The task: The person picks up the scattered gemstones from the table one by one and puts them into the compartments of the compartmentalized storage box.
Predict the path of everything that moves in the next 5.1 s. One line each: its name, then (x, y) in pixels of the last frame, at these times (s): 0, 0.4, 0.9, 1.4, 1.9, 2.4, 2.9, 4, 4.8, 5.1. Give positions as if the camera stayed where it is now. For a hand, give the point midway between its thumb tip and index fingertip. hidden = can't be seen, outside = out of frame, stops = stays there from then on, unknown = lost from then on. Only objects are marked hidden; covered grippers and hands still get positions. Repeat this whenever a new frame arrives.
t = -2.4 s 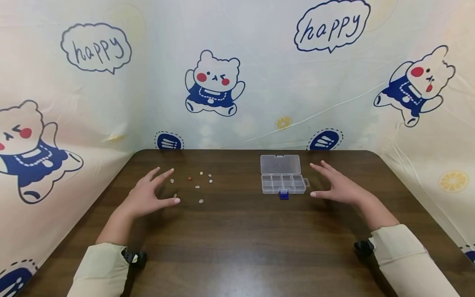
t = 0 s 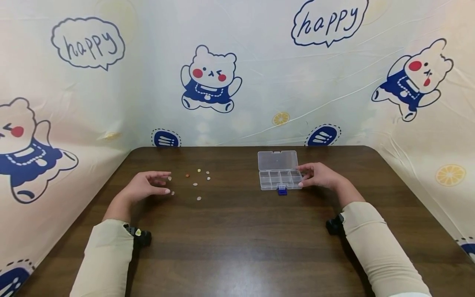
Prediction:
small pale gray gemstone: (170, 179) (170, 179) (170, 179) (170, 179) (171, 182) (171, 182) (176, 183) (195, 181) (211, 180) (218, 180)
left hand: (163, 182) (162, 181) (162, 181) (163, 182) (164, 184) (164, 184) (169, 183) (188, 182) (204, 182) (211, 182)

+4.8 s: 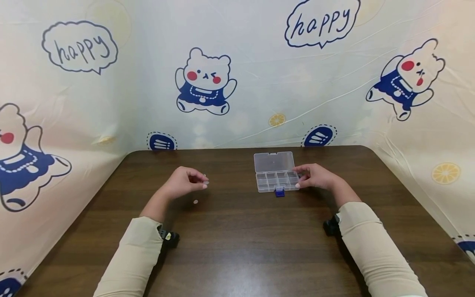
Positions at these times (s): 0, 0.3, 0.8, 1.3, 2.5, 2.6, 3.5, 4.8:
small pale gray gemstone: (206, 183) (214, 183) (225, 181) (234, 180) (252, 171) (253, 172) (259, 175) (262, 180)
left hand: (200, 185) (207, 185) (218, 184) (228, 182) (245, 175) (246, 175) (252, 176) (243, 175)

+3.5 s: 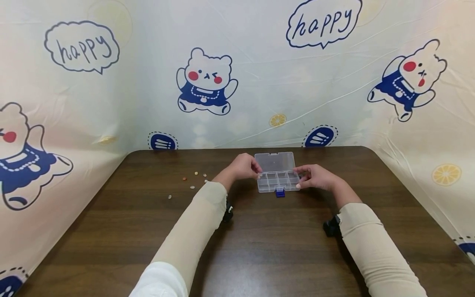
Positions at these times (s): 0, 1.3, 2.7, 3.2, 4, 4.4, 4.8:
left hand: (253, 176) (244, 175) (221, 178) (208, 180) (193, 185) (187, 187) (186, 190)

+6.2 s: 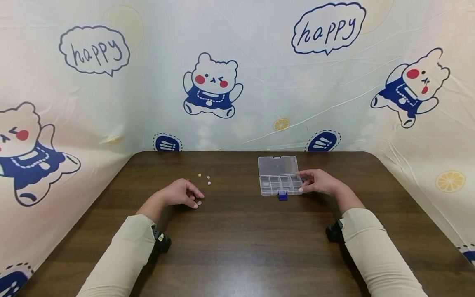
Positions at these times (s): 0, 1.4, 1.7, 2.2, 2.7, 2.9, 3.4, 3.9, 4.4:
small whitish oval gemstone: (199, 203) (202, 199) (204, 197) (208, 194) (213, 192) (215, 192) (222, 190) (228, 187) (237, 185)
left hand: (193, 203) (194, 201) (197, 200) (201, 196) (207, 194) (208, 193) (215, 191) (222, 189) (230, 187)

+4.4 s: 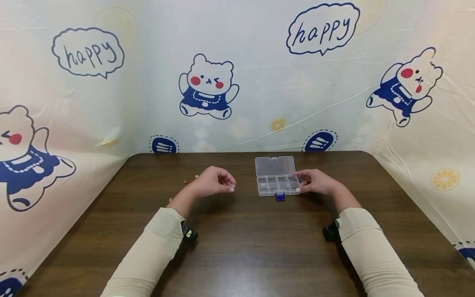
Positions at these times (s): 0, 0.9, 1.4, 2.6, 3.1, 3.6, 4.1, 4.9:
small whitish oval gemstone: (234, 186) (247, 179) (255, 177) (270, 176) (273, 178) (274, 179) (273, 178) (269, 181)
left hand: (227, 188) (240, 181) (249, 180) (265, 178) (267, 180) (268, 180) (267, 181) (260, 176)

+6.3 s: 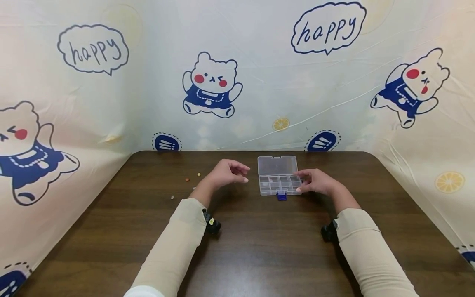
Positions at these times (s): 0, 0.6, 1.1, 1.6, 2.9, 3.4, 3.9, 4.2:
left hand: (241, 176) (230, 177) (221, 178) (209, 180) (177, 187) (169, 192) (166, 196) (166, 197)

